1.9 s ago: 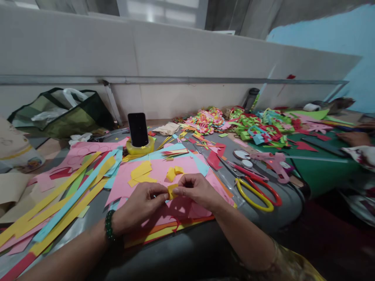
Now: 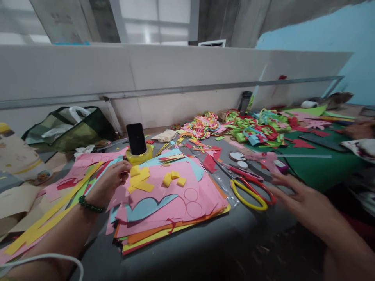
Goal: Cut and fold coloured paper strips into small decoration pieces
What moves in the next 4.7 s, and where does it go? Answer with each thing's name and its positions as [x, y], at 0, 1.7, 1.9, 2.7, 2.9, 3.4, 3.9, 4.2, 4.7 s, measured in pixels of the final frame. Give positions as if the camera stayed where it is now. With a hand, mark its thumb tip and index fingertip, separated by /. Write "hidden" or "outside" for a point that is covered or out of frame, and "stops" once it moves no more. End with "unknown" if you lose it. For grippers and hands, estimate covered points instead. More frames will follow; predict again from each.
pink hot glue gun: [268, 161] hidden [291, 155] [211, 180] [183, 189] [183, 194] [213, 181] [271, 153] [268, 162]
short yellow paper strip: [134, 170] [167, 182] stops
short yellow paper strip: [144, 187] [144, 187] [144, 187] [159, 200] [156, 201] [158, 200] [157, 197] [149, 190] [153, 184]
left hand: [133, 168]/[131, 170] [131, 168]/[131, 164] [136, 175]/[136, 174] [158, 197]/[157, 200] [158, 197]/[157, 200] [157, 197]/[156, 200] [161, 194]/[163, 195] [153, 185]/[152, 182] [154, 183]/[149, 183]

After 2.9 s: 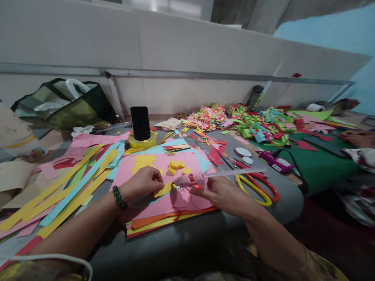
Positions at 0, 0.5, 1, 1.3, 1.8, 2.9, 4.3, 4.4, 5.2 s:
pink hot glue gun: [194, 180] [195, 185] [235, 175] [286, 152] [276, 160] stops
short yellow paper strip: [163, 190] [165, 189] [165, 186] [158, 178] [161, 172] [174, 174] [180, 189] [180, 189] [136, 151]
left hand: [164, 186]/[162, 188] [163, 185]/[161, 189] [169, 183]/[168, 183] [161, 174]/[159, 170] [161, 171]/[156, 171] [175, 176]/[171, 180] [176, 190]/[179, 196] [175, 190]/[179, 195] [137, 152]/[136, 153]
right hand: [193, 189]/[200, 196] [195, 194]/[199, 200] [223, 185]/[212, 176] [273, 156]/[279, 167] [267, 164]/[274, 170] [181, 183]/[180, 185] [180, 187]/[185, 179] [180, 186]/[185, 179] [282, 230]/[261, 235]

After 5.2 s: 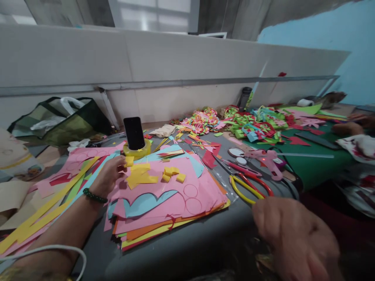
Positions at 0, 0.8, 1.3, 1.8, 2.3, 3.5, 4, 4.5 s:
pink hot glue gun: [268, 158] [268, 158] [259, 158] [247, 156] [177, 182] [259, 154] [273, 164] [272, 163]
short yellow paper strip: [129, 162] [156, 171] stops
short yellow paper strip: [149, 180] [150, 182] [148, 184] [155, 193] [152, 194] [152, 187] [158, 191] [164, 195]
left hand: [130, 163]/[129, 163] [149, 185]/[143, 183] [149, 179]/[145, 183] [158, 193]/[152, 193] [157, 194]/[153, 193] [156, 182]/[149, 188] unknown
right hand: [265, 229]/[251, 236] [269, 171]/[276, 172] unknown

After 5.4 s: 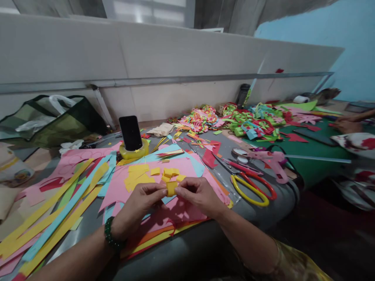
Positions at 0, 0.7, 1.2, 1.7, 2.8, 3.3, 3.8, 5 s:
pink hot glue gun: [272, 161] [272, 161] [272, 161] [272, 161] [272, 161] [272, 161] hidden [177, 182]
short yellow paper strip: [172, 188] [172, 190] [172, 192] [172, 199] [161, 164] [159, 167] stops
short yellow paper strip: [142, 181] [142, 181] [142, 181] [142, 181] [142, 181] [144, 184] [137, 186] [150, 196]
left hand: [171, 191]/[171, 196] [173, 194]/[175, 201] [172, 193]/[173, 198] [173, 201]/[173, 206] [160, 166]/[158, 168] [142, 188]/[135, 185] [138, 184]/[134, 188] [148, 194]/[144, 203]
right hand: [175, 189]/[177, 195] [175, 190]/[179, 199] [176, 191]/[180, 199] [174, 197]/[176, 187] [300, 188]/[297, 179] [289, 174]/[291, 176] unknown

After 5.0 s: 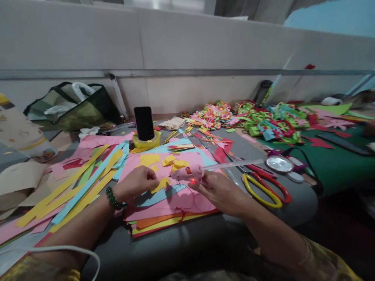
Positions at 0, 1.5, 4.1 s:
pink hot glue gun: [190, 174] [207, 174] [301, 170]
right hand: [189, 184]/[185, 184] [205, 183]/[219, 197] [283, 171]/[296, 184]

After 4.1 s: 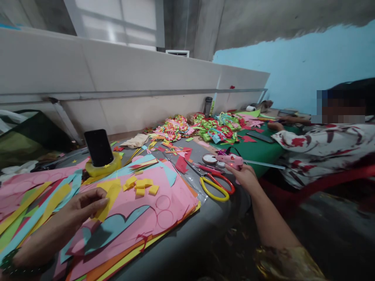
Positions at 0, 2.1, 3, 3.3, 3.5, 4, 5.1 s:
pink hot glue gun: [233, 162] [224, 156] stops
short yellow paper strip: hidden [110, 196] [124, 195] [129, 198] [131, 199] [132, 201] [116, 194]
right hand: [224, 165]/[234, 174] [229, 166]/[235, 169] [126, 209]/[128, 209] [130, 196]/[138, 197] [130, 197]/[140, 197] [128, 201]/[137, 191] [252, 192]/[246, 189]

